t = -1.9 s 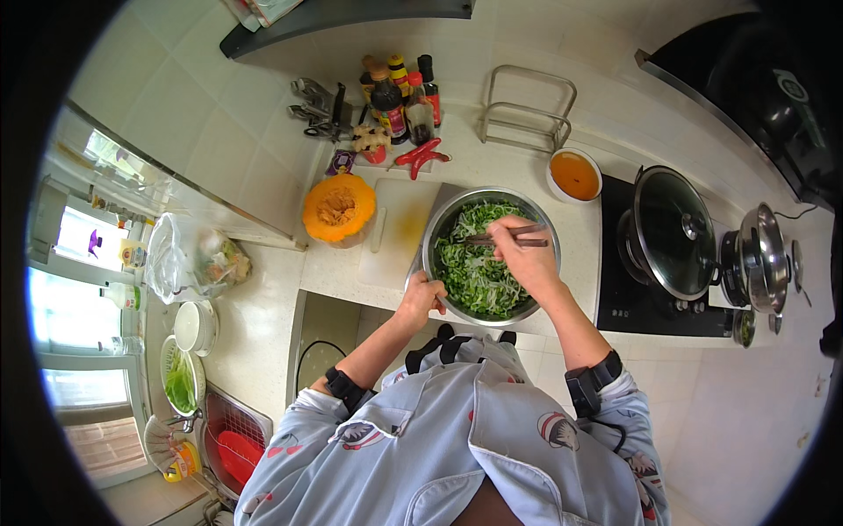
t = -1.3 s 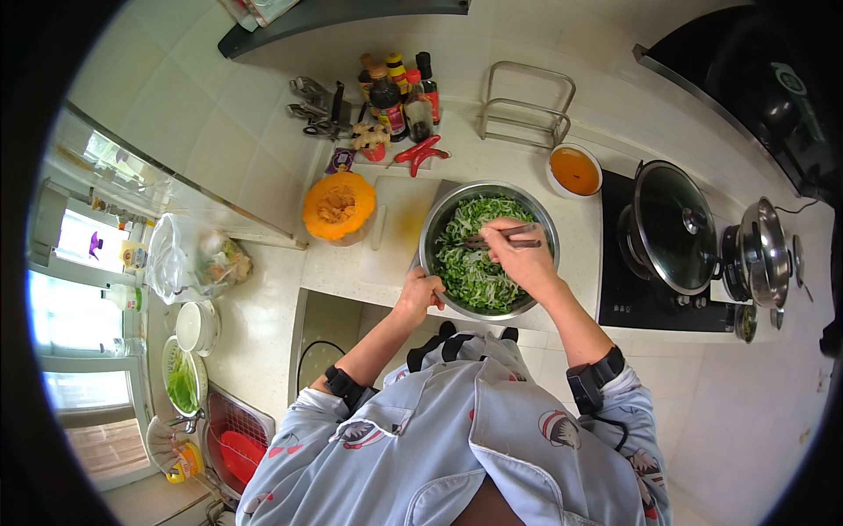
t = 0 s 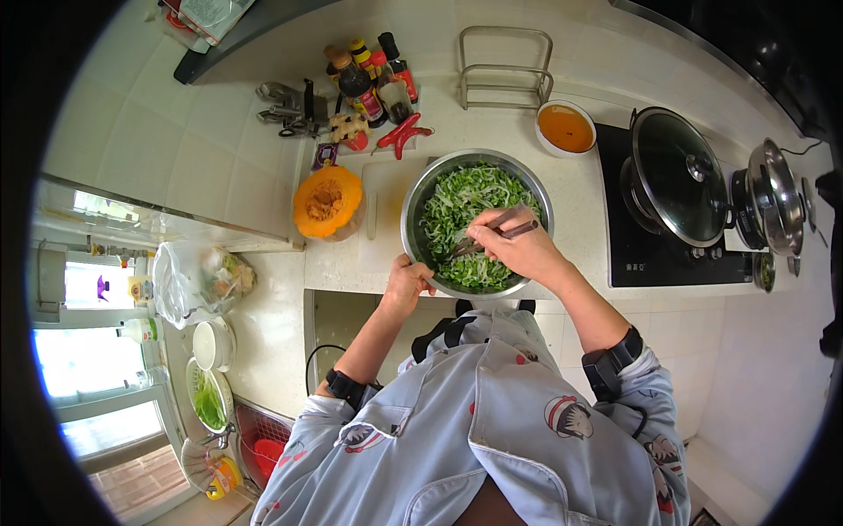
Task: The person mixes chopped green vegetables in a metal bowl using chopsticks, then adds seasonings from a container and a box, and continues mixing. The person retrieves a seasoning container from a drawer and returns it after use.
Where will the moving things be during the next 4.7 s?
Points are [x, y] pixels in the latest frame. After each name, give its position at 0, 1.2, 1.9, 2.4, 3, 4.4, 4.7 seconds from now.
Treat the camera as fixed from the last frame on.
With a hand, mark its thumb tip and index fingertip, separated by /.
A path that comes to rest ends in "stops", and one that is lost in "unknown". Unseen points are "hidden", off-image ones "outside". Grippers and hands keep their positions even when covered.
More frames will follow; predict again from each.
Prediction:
metal bowl of chopped greens: [476, 224] [475, 227] [473, 232] [448, 209] [462, 211] [484, 223] [485, 230]
pair of brown chopsticks: [494, 233] [524, 201] [534, 192] [558, 206] [541, 213] [539, 220] [543, 192]
right hand: [478, 226]/[478, 236] [511, 191]/[508, 196] [526, 182]/[518, 187] [558, 192]/[549, 196] [527, 200]/[520, 204] [518, 212]/[516, 218] [547, 176]/[536, 184]

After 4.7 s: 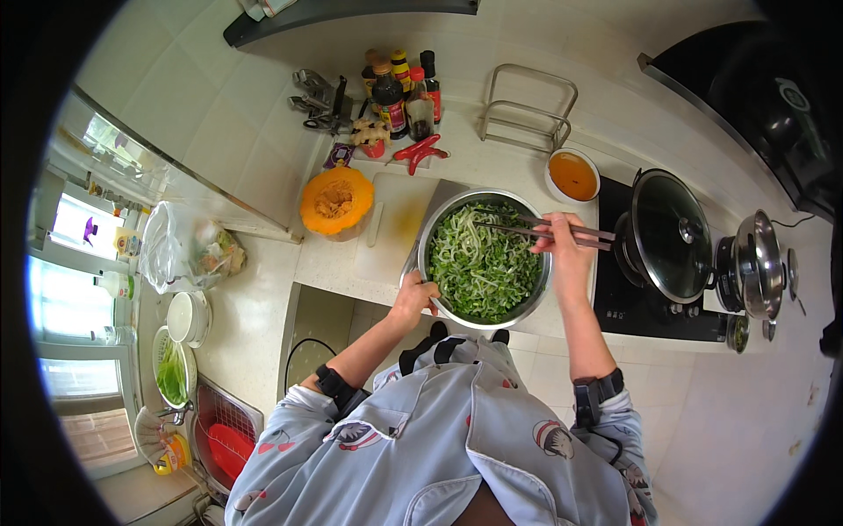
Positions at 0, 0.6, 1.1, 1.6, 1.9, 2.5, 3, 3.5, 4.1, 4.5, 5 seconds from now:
metal bowl of chopped greens: [485, 258] [481, 251] [476, 249] [478, 267] [466, 249] [480, 251] [477, 252] [479, 254] [476, 251] [474, 248] [469, 243]
pair of brown chopsticks: [551, 231] [548, 262] [570, 255] [574, 230] [550, 270] [518, 260] [537, 257] [515, 265] [542, 242] [528, 247] [549, 255]
left hand: [435, 291]/[439, 283] [434, 286]/[434, 279] [430, 284]/[429, 278] [422, 291]/[421, 285] [423, 284]/[421, 282] [434, 283]/[435, 279] [434, 285]/[434, 279] [435, 285]/[435, 280] [432, 282]/[433, 277] [430, 278]/[429, 273] [422, 276]/[418, 270]
right hand: [557, 218]/[545, 223] [552, 241]/[542, 249] [572, 241]/[561, 248] [570, 217]/[564, 229] [550, 251]/[541, 261] [513, 250]/[509, 249] [528, 243]/[522, 249] [504, 257]/[502, 266] [525, 232]/[521, 243] [514, 234]/[511, 244] [530, 252]/[528, 257]

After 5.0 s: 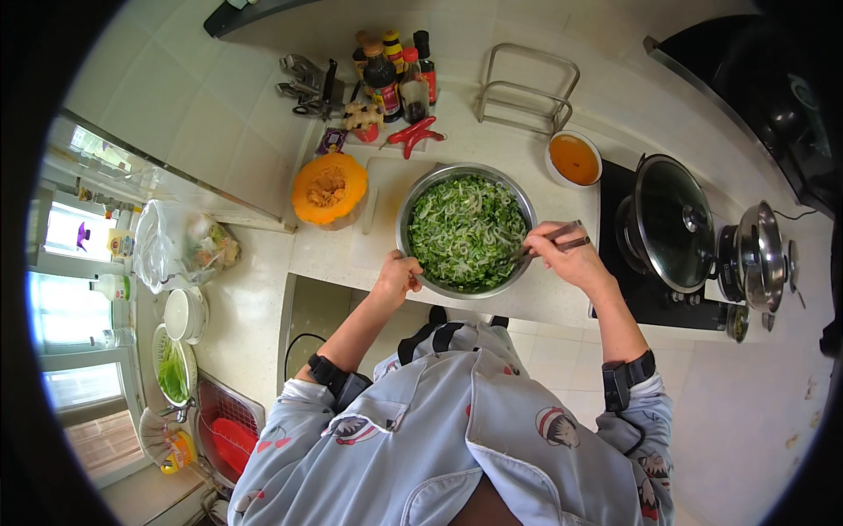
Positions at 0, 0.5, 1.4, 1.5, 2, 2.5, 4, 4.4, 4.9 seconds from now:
pair of brown chopsticks: [551, 245] [538, 243] [552, 235] [558, 222] [562, 215] [569, 239] [562, 223] [527, 244] [554, 217]
left hand: [419, 265]/[414, 258] [428, 270]/[425, 264] [430, 273]/[431, 268] [429, 273]/[431, 268] [426, 275]/[425, 267] [424, 273]/[422, 266] [424, 272]/[423, 265] [430, 264]/[429, 259] [423, 268]/[421, 261]
right hand: [531, 241]/[529, 246] [522, 237]/[521, 242] [558, 216]/[542, 221] [562, 207]/[546, 212] [547, 206]/[538, 209] [565, 221]/[554, 231] [560, 209]/[550, 214] [519, 233]/[509, 238] [555, 203]/[546, 207]

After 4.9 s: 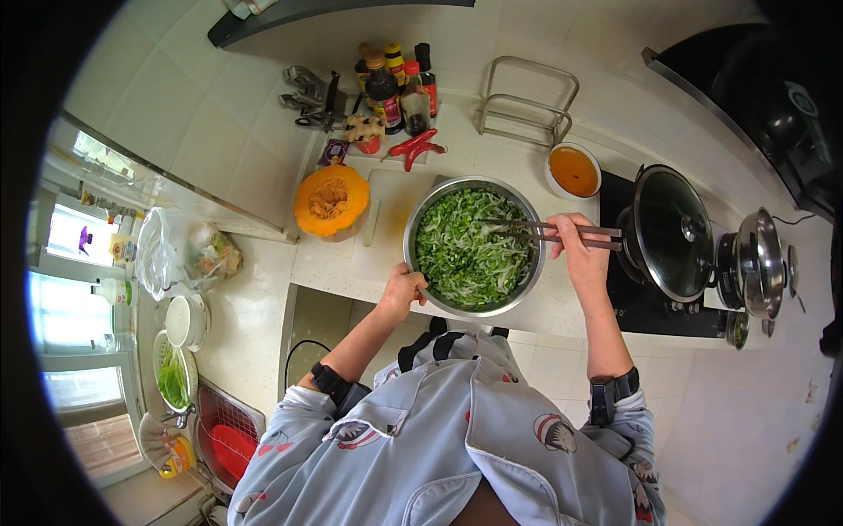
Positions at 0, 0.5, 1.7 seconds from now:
pair of brown chopsticks: [553, 231] [552, 216] [525, 256]
right hand: [554, 217]/[545, 221] [545, 211]/[539, 215] [524, 237]/[515, 246]

